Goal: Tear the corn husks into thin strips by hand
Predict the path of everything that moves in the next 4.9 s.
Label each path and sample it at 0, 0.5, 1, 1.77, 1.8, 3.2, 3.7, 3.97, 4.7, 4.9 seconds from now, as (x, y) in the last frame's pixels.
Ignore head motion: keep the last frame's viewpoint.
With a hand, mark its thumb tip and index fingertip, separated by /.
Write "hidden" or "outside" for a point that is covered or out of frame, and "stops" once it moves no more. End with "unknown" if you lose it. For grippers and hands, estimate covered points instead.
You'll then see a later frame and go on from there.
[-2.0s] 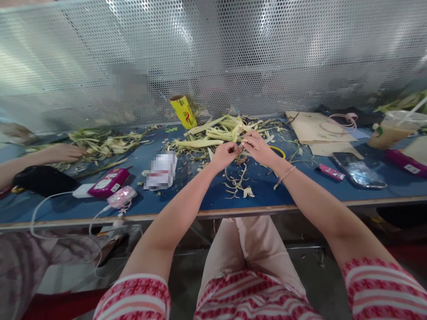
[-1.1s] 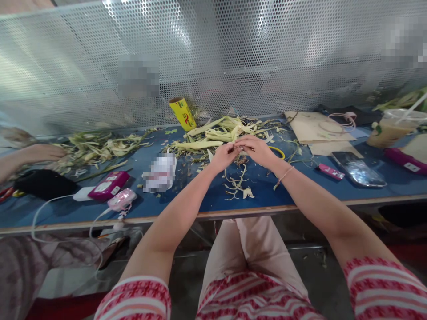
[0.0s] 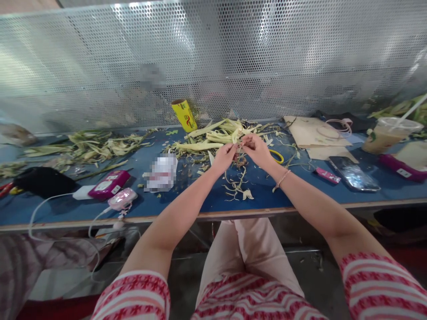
small pale green corn husk piece: (239, 145) (236, 146) (239, 152) (238, 154) (238, 153) (239, 152) (240, 153) (241, 152) (241, 156) (242, 157)
left hand: (237, 146)/(237, 155) (233, 144)/(232, 151) (237, 147)/(234, 152) (235, 146)/(236, 151) (235, 146)/(236, 151) (234, 154)/(236, 148) (237, 153)/(238, 148) (237, 151)/(239, 146) (243, 152)/(240, 150) (242, 151)/(240, 149)
right hand: (242, 149)/(241, 142) (240, 150)/(240, 148) (240, 144)/(239, 151) (238, 148)/(236, 145) (239, 149)/(236, 146) (241, 151)/(242, 152) (242, 152)/(241, 150) (241, 151)/(243, 147) stops

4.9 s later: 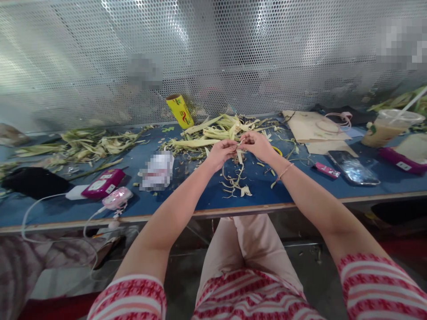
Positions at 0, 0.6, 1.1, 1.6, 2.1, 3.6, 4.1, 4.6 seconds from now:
small pale green corn husk piece: (240, 152) (239, 151) (239, 151) (239, 150) (240, 150) (235, 146) stops
left hand: (240, 147)/(237, 144) (239, 146)/(236, 143) (240, 147)/(235, 145) (239, 145)/(235, 144) (239, 145)/(236, 146) (234, 139)/(233, 142) unknown
right hand: (237, 147)/(241, 141) (240, 147)/(243, 136) (238, 146)/(243, 137) (238, 138)/(242, 147) (243, 139)/(241, 141) (237, 141)/(236, 144) (241, 134)/(241, 139) (249, 127)/(247, 132)

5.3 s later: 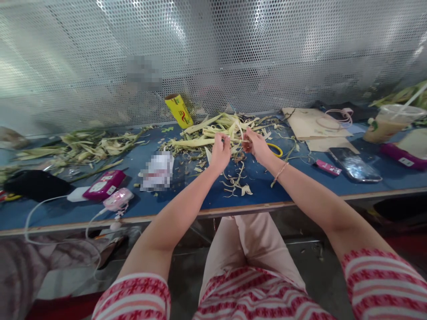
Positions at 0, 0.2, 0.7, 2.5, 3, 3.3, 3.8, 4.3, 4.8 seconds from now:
left hand: (229, 135)/(227, 140) (229, 138)/(227, 141) (238, 140)/(229, 138) unknown
right hand: (245, 124)/(244, 138) (239, 129)/(243, 141) (240, 135)/(243, 141) (237, 141)/(236, 146) (233, 143)/(237, 148) (234, 136)/(240, 142) (236, 135)/(243, 142) stops

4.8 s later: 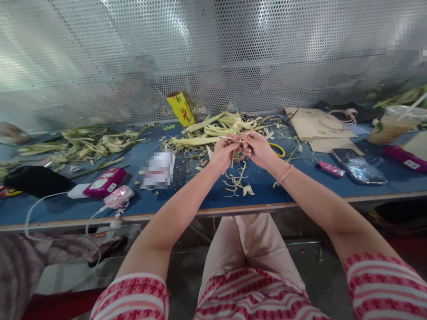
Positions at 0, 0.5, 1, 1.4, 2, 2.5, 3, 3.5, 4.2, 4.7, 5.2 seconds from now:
left hand: (243, 143)/(238, 140) (244, 141)/(238, 140) (239, 134)/(235, 141) (231, 131)/(229, 140) (230, 130)/(229, 136) (231, 130)/(229, 138) (230, 130)/(228, 138) (229, 129)/(227, 140) (233, 133)/(234, 133) (239, 135)/(235, 143) (240, 137)/(238, 136)
right hand: (239, 132)/(246, 140) (239, 132)/(247, 140) (238, 132)/(246, 141) (236, 134)/(245, 142) (235, 141)/(242, 144) (238, 139)/(246, 143) (238, 135)/(242, 139) (236, 139)/(243, 143) (242, 132)/(246, 137) stops

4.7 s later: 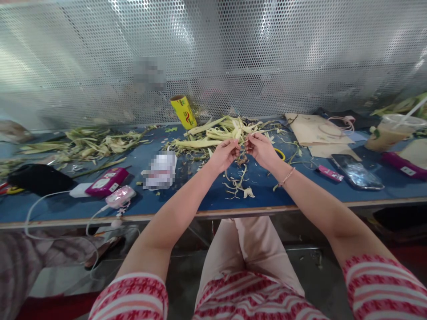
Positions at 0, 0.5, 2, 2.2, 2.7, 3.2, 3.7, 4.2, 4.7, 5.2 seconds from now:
small pale green corn husk piece: (242, 142) (244, 139) (236, 140) (234, 142) (236, 144) (240, 144) (239, 142) (236, 144) (242, 147) (244, 154)
left hand: (240, 139)/(237, 146) (242, 140)/(240, 140) (227, 130)/(229, 140) (229, 131)/(230, 141) (239, 140)/(232, 147) (242, 145)/(239, 147) (245, 145)/(239, 148) (234, 139)/(228, 143) (245, 155)/(240, 157) (245, 143)/(241, 152)
right hand: (245, 135)/(250, 140) (245, 136)/(250, 141) (242, 146)/(242, 139) (239, 151)/(233, 148) (238, 149)/(236, 151) (241, 143)/(242, 144) (241, 139)/(243, 143) (236, 148)/(241, 152) (241, 146)/(240, 141) (240, 147)/(240, 144)

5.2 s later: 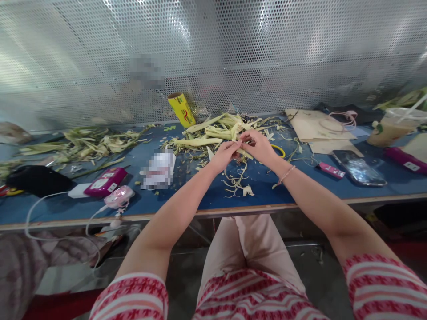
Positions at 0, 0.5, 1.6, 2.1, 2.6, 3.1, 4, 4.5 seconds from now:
left hand: (244, 141)/(240, 150) (238, 140)/(235, 147) (240, 141)/(237, 151) (243, 143)/(238, 153) (243, 146)/(239, 152) (240, 143)/(238, 150) (239, 145)/(235, 142) (241, 145)/(236, 143)

